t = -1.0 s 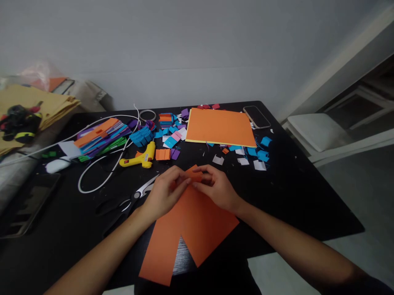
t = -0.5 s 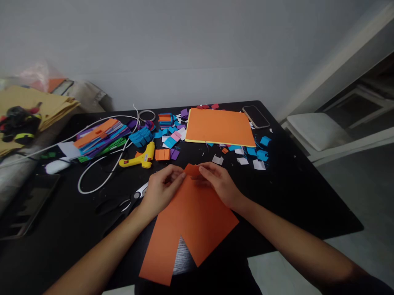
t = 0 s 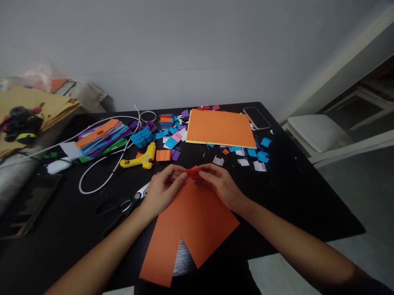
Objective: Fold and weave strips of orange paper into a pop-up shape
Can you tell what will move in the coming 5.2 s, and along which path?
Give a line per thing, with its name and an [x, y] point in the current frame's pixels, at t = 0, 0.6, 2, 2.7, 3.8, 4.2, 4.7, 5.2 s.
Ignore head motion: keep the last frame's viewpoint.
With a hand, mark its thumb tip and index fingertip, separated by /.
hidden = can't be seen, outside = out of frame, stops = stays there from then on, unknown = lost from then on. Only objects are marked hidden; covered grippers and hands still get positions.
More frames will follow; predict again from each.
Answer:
small folded orange paper piece: [193, 174] [194, 175] [192, 155] stops
long orange paper strip: [166, 237] [166, 237] [167, 239] [177, 205] [177, 212] [177, 213] [173, 216] [172, 213]
left hand: [186, 174]/[187, 173] [186, 175]/[186, 175] [171, 204]/[175, 192] [190, 182]/[186, 167] [198, 185]/[195, 195] [198, 185]/[195, 195] [194, 182]/[189, 190] [194, 182]/[192, 188]
right hand: [198, 173]/[197, 170] [193, 182]/[195, 175] [204, 171]/[212, 174] [196, 175]/[199, 173] [198, 178]/[194, 172] [195, 182]/[194, 178] stops

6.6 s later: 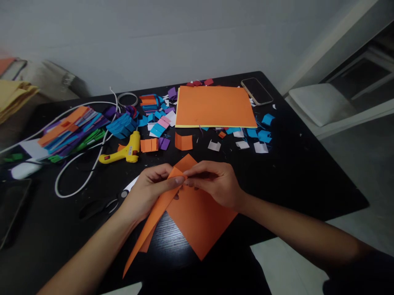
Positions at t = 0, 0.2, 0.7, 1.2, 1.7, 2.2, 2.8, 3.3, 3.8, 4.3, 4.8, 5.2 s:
long orange paper strip: [155, 215] [155, 215] [155, 216] [154, 216] [153, 218] [152, 218] [154, 217] [154, 219] [159, 218] [160, 215] [165, 216] [165, 201]
left hand: [185, 179]/[181, 182] [185, 179]/[182, 182] [185, 178]/[182, 182] [185, 178]/[182, 182] [185, 180]/[182, 183] [185, 181]/[182, 184] [184, 178]/[180, 182] [186, 179]/[182, 183] [181, 172]/[181, 179] [178, 170]/[178, 177] [183, 172]/[181, 181] [185, 177]/[182, 187]
right hand: [184, 185]/[184, 175] [184, 184]/[184, 176] [185, 183]/[185, 175] [185, 183]/[185, 177] [185, 184]/[187, 180] [184, 185]/[186, 180] [183, 186]/[185, 175] [184, 181]/[188, 184] [184, 180]/[190, 182] [184, 178]/[191, 181] [189, 172]/[194, 177] [193, 157]/[196, 163]

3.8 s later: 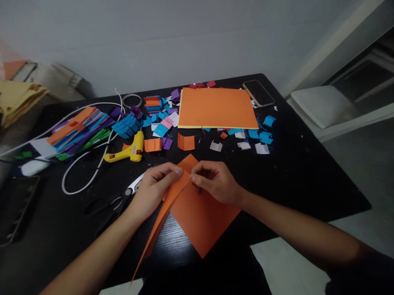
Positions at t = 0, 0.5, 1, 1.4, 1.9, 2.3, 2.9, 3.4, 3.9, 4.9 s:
long orange paper strip: [162, 215] [163, 213] [168, 213] [168, 199] [168, 168] [197, 214] [195, 216] [200, 213] [208, 206] [208, 207]
left hand: [183, 171]/[183, 178] [181, 169]/[180, 176] [186, 172]/[184, 180] [188, 176]/[184, 186] [151, 148]/[148, 156] [195, 186]/[185, 193] [193, 178]/[185, 190] [191, 180]/[187, 189] [185, 178]/[187, 174] [183, 176]/[181, 184]
right hand: [187, 178]/[193, 181] [187, 177]/[193, 180] [192, 171]/[196, 176] [196, 157]/[198, 163] [194, 189]/[201, 188] [186, 178]/[188, 172] [189, 174]/[191, 166] [189, 174]/[192, 167] [188, 176]/[189, 168] [186, 178]/[188, 169]

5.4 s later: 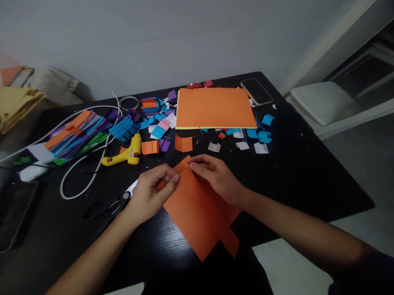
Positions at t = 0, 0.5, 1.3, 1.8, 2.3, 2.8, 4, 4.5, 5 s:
long orange paper strip: [208, 206] [208, 208] [186, 204] [182, 204] [178, 198] [181, 203] [185, 202] [185, 201] [189, 199]
left hand: [179, 175]/[177, 185] [178, 175]/[176, 182] [167, 197]/[167, 201] [172, 209]/[164, 215] [167, 203]/[165, 198] [169, 214]/[179, 203] [172, 220]/[185, 208] [175, 220]/[184, 208] [178, 213]/[191, 192]
right hand: [188, 165]/[188, 167] [181, 178]/[187, 185] [182, 206]/[190, 204] [185, 208]/[186, 199] [186, 195]/[183, 198] [193, 201]/[188, 198] [200, 205]/[194, 202] [198, 204]/[190, 190] [215, 194]/[212, 181]

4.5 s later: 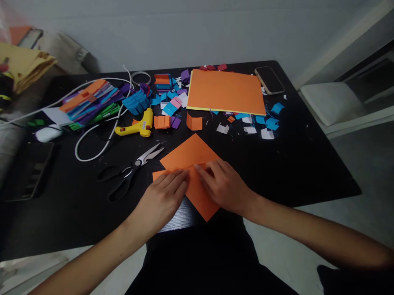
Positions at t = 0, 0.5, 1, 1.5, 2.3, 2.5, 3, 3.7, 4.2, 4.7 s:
long orange paper strip: [191, 174] [195, 172] [190, 169] [188, 174] [193, 169] [193, 171] [192, 172] [190, 172] [194, 162] [197, 161]
left hand: [182, 188]/[190, 180] [184, 183]/[198, 167] [172, 186]/[170, 169] [168, 189]/[166, 171] [183, 183]/[178, 167] [212, 184]/[212, 167] [181, 194]/[174, 173] [173, 179]/[172, 170] [184, 172]/[184, 171] [189, 163]/[190, 169]
right hand: [203, 177]/[196, 165] [220, 171]/[217, 159] [221, 170]/[217, 159] [175, 188]/[177, 168] [216, 170]/[215, 159] [218, 167]/[214, 159] [217, 168]/[213, 160] [217, 165]/[220, 163] [208, 167]/[203, 163] [212, 163]/[212, 169]

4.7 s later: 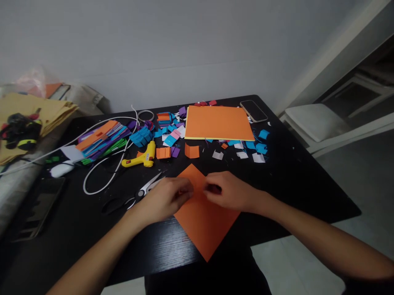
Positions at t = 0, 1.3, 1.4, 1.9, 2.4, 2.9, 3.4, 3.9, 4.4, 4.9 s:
long orange paper strip: [197, 188] [178, 218] [175, 203] [178, 204] [176, 203] [176, 201] [180, 195] [181, 194] [183, 196] [183, 197]
left hand: [190, 192]/[190, 197] [188, 177]/[189, 184] [192, 182]/[191, 181] [196, 190]/[190, 176] [198, 191]/[192, 183] [196, 189]/[191, 184] [194, 193]/[186, 188] [191, 184]/[188, 184] [191, 187]/[196, 174] [192, 188]/[195, 177]
right hand: [211, 190]/[211, 196] [191, 189]/[194, 183] [191, 185]/[192, 176] [196, 190]/[192, 172] [196, 192]/[196, 176] [196, 188]/[198, 176] [199, 176]/[201, 169] [200, 171]/[201, 164] stops

